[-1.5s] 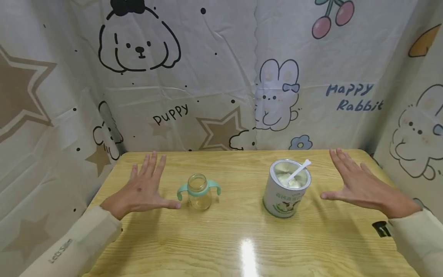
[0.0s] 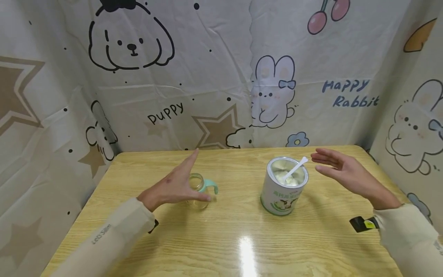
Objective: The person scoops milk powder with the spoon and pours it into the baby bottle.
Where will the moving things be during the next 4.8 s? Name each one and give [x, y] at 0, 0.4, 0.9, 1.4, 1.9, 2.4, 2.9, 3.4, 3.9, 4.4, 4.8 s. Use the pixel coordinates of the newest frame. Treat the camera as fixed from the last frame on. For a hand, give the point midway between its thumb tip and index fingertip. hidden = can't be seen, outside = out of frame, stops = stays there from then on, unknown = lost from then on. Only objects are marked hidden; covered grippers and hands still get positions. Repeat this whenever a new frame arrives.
left hand: [206, 170] [216, 170] [231, 173] [245, 176] [254, 175] [263, 173] [273, 176] [279, 176] stops
right hand: [312, 157] [311, 155] [310, 156] [307, 156] [303, 156] [302, 156] [299, 159] [295, 164] [293, 165] [297, 160] [305, 156]

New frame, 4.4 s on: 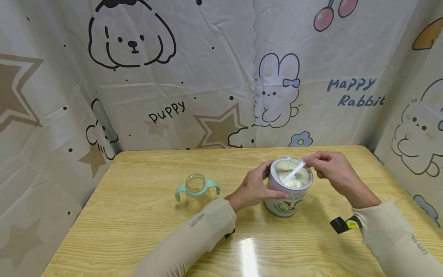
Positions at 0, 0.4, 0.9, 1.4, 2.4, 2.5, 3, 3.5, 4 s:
white plastic measuring spoon: [296, 171] [297, 168] [301, 169] [301, 165] [299, 157] [299, 157] [293, 154] [285, 153] [278, 153]
left hand: [282, 177] [282, 177] [282, 177] [272, 177] [254, 175] [253, 173] [245, 171] [237, 171] [229, 168]
right hand: [301, 161] [310, 156] [314, 159] [315, 155] [314, 147] [313, 147] [308, 143] [300, 142] [292, 143]

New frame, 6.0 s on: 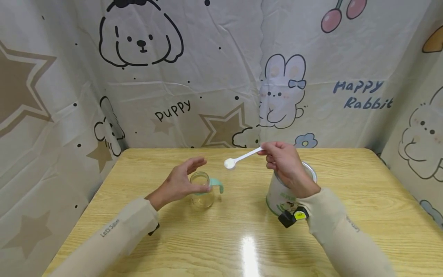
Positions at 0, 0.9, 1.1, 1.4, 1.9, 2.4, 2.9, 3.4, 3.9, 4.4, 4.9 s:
white plastic measuring spoon: [244, 156] [222, 161] [219, 163] [214, 167] [212, 173] [212, 173] [210, 174] [210, 175] [214, 166] [223, 162] [233, 158]
left hand: [208, 172] [207, 181] stops
right hand: [260, 147] [240, 152] [236, 155] [230, 159] [225, 165] [225, 164] [224, 165] [226, 167] [230, 160] [240, 154] [250, 149]

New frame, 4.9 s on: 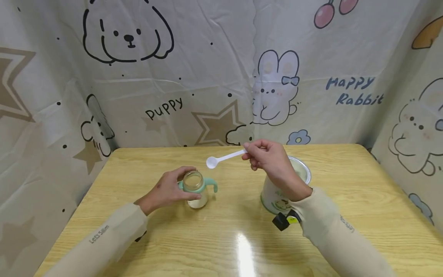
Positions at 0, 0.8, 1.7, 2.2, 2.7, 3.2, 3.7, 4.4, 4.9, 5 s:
white plastic measuring spoon: [227, 157] [252, 150] [285, 149] [295, 152] [301, 157] [303, 162] [302, 166] [299, 169] [296, 169] [294, 169]
left hand: [199, 182] [208, 170] [228, 169] [237, 169] [249, 171] [258, 173] [267, 176] [276, 178] [280, 175] [280, 175]
right hand: [244, 148] [270, 143] [304, 144] [314, 149] [319, 152] [321, 155] [318, 158] [312, 159] [305, 160] [303, 160]

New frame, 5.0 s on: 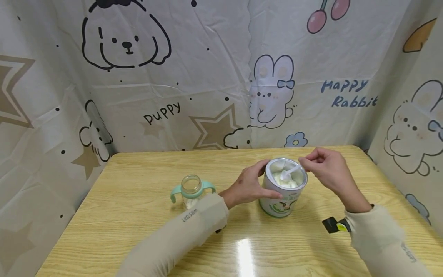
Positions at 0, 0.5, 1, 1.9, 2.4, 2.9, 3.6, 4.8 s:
white plastic measuring spoon: [291, 171] [287, 169] [283, 171] [288, 171] [296, 168] [299, 169] [301, 166] [292, 158]
left hand: [277, 177] [277, 177] [277, 177] [277, 177] [277, 177] [277, 177] [274, 176] [253, 167]
right hand: [300, 162] [288, 163] [281, 168] [299, 160] [311, 161] [313, 163] [316, 160] [309, 152]

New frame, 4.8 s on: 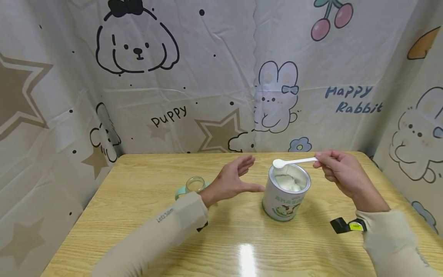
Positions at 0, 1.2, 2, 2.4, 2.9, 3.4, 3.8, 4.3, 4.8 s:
white plastic measuring spoon: [296, 162] [268, 155] [245, 158] [235, 161] [222, 165] [215, 169] [211, 172] [208, 179] [207, 179]
left hand: [257, 170] [228, 163] [209, 169] [199, 171] [198, 180] [200, 183] stops
right hand: [312, 156] [285, 149] [263, 151] [253, 153] [240, 157] [231, 162] [228, 165] [223, 172] [223, 177]

